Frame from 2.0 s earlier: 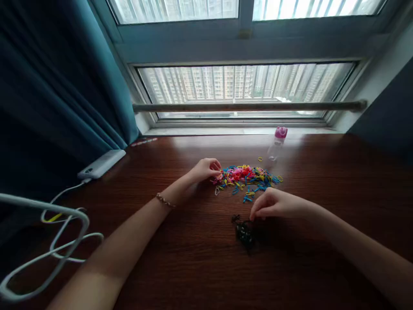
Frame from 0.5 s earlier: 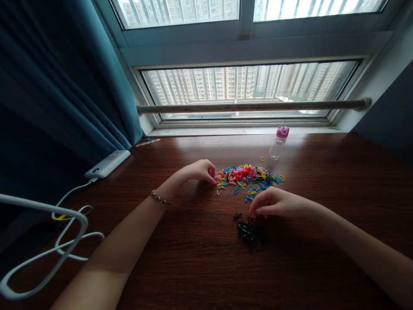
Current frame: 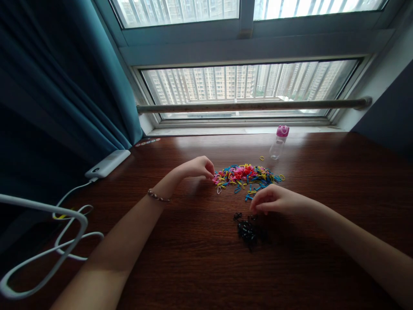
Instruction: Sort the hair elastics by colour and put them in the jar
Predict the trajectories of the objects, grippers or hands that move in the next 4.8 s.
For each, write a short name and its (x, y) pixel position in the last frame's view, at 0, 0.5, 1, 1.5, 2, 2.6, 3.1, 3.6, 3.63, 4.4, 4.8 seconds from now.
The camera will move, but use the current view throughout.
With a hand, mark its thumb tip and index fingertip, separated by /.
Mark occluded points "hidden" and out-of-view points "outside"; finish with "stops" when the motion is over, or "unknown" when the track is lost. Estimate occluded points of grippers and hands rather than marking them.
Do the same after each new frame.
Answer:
pile of multicoloured hair elastics: (245, 176) (245, 176) (241, 178) (240, 176) (241, 177) (235, 176) (243, 176) stops
black hair elastic: hidden (216, 172) (231, 207) hidden hidden hidden hidden hidden hidden hidden hidden
black hair elastic: hidden hidden hidden hidden (231, 175) (225, 161) (234, 187) (243, 212) (243, 212) hidden hidden
left hand: (214, 178)/(214, 178) (213, 173)/(217, 175) (228, 206)/(231, 206) (236, 185)/(233, 185) (232, 177)/(231, 177) (226, 165)/(226, 164) (234, 189)/(235, 188) (247, 212)/(244, 217) (247, 209)/(244, 214) (237, 177)/(234, 182) (230, 175)/(238, 172)
right hand: (257, 211)/(251, 212) (256, 200)/(252, 202) (237, 178)/(230, 180) (246, 177)/(242, 183) (248, 173)/(246, 180) (244, 180)/(234, 181) (256, 169)/(248, 174) (258, 164)/(250, 166) (258, 164)/(250, 166) (253, 168)/(249, 164) (251, 167)/(249, 168)

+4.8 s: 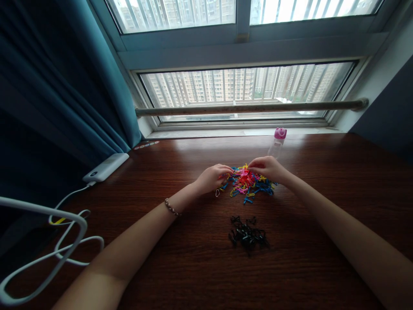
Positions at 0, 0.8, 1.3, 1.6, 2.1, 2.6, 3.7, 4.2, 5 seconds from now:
black hair elastic: hidden hidden hidden (232, 169) (238, 168) (242, 208) hidden hidden hidden
left hand: (228, 178)/(236, 174) (227, 175)/(227, 175) (227, 176)/(225, 174) (224, 169)/(225, 166) (228, 175)/(228, 175) (226, 176)/(226, 177) (226, 176)/(226, 177) (226, 176)/(226, 177) (259, 228)/(259, 228)
right hand: (249, 170)/(247, 171) (242, 202)/(238, 204) (235, 170)/(232, 170) (234, 170)/(234, 173) (238, 168)/(237, 165) (244, 207)/(242, 207) (256, 239)/(247, 235) (258, 247)/(246, 240) (249, 185)/(244, 173)

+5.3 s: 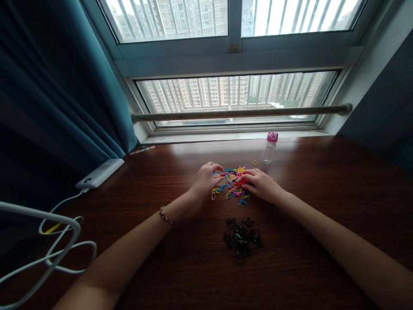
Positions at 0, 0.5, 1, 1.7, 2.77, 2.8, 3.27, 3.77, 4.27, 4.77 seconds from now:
pile of multicoloured hair elastics: (234, 183) (231, 182) (231, 182) (231, 183) (230, 184) (231, 184) (234, 184) (237, 185) (239, 184) (242, 183)
left hand: (226, 177)/(224, 173) (211, 171)/(212, 170) (215, 175)/(214, 175) (212, 182)/(210, 177) (218, 178)/(217, 183) (219, 182)/(218, 188) (226, 178)/(230, 174) (224, 182)/(220, 187) (222, 179)/(228, 175) (221, 177)/(223, 177)
right hand: (244, 186)/(240, 180) (244, 185)/(241, 180) (244, 185)/(241, 181) (244, 185)/(242, 183) (244, 185)/(241, 183) (244, 185)/(241, 183) (244, 181)/(244, 182) (236, 174)/(233, 173) (241, 169)/(238, 171) (240, 172)/(239, 170)

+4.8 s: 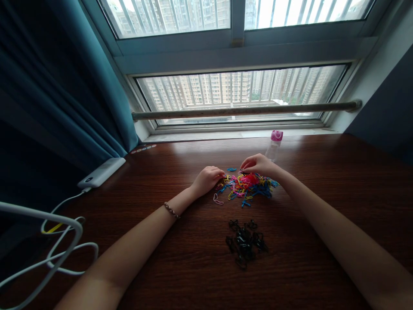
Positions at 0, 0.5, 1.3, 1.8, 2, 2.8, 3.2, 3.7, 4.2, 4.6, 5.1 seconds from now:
black hair elastic: (241, 171) (245, 169) (248, 169) (237, 181) (250, 207) hidden hidden hidden hidden hidden hidden
black hair elastic: hidden hidden hidden hidden hidden hidden hidden hidden (240, 170) (239, 170) (235, 196)
black hair elastic: hidden hidden hidden hidden hidden hidden hidden hidden (223, 178) (219, 166) hidden
left hand: (223, 177)/(225, 177) (219, 172)/(222, 170) (227, 177)/(230, 174) (236, 181)/(236, 182) (229, 172)/(229, 174) (232, 182)/(237, 181) (224, 177)/(228, 175) (224, 179)/(226, 178) (224, 178)/(223, 179) (219, 168)/(218, 166) (223, 183)/(224, 182)
right hand: (243, 172)/(241, 170) (251, 172)/(243, 170) (250, 174)/(249, 173) (242, 184)/(242, 184) (253, 206)/(251, 206) (243, 174)/(240, 176) (243, 178)/(239, 179) (239, 177)/(239, 179) (242, 171)/(241, 171) (242, 171)/(243, 171) (245, 202)/(237, 199)

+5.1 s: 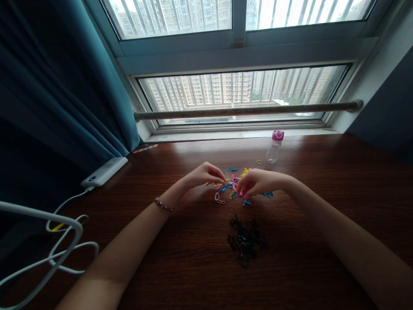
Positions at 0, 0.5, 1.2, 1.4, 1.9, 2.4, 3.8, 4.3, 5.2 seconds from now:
pile of multicoloured hair elastics: (237, 185) (244, 186) (246, 185) (247, 184) (247, 183) (247, 183) (246, 183) (245, 182) (242, 182)
black hair elastic: (237, 195) (232, 211) hidden hidden hidden hidden hidden hidden hidden
left hand: (225, 182)/(226, 181) (218, 173)/(219, 172) (218, 170)/(219, 166) (229, 186)/(238, 183) (220, 176)/(224, 173) (220, 178)/(227, 176) (225, 185)/(233, 182) (226, 183)/(235, 179) (221, 174)/(227, 173)
right hand: (246, 201)/(239, 198) (243, 179)/(240, 179) (246, 173)/(244, 174) (249, 171)/(247, 172) (252, 168)/(250, 170) (251, 170)/(249, 171) (246, 169)/(242, 170) (246, 168)/(238, 168) (241, 172)/(233, 169)

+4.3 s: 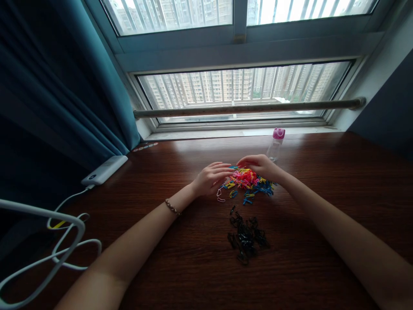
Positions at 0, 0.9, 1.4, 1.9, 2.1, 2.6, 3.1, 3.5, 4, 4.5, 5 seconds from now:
left hand: (227, 181)/(236, 178) (221, 172)/(227, 171) (222, 173)/(225, 175) (228, 179)/(233, 170) (221, 168)/(225, 168) (207, 154)/(212, 158) (208, 155)/(213, 156) (236, 193)/(245, 185) (228, 188)/(230, 188) (222, 170)/(224, 174) (229, 180)/(235, 174)
right hand: (246, 167)/(238, 166) (242, 170)/(233, 167) (251, 166)/(244, 167) (253, 158)/(246, 156) (249, 163)/(242, 163) (249, 167)/(245, 169) (252, 168)/(249, 172) (253, 163)/(242, 161) (253, 170)/(245, 172) (256, 167)/(249, 172) (257, 169)/(248, 175)

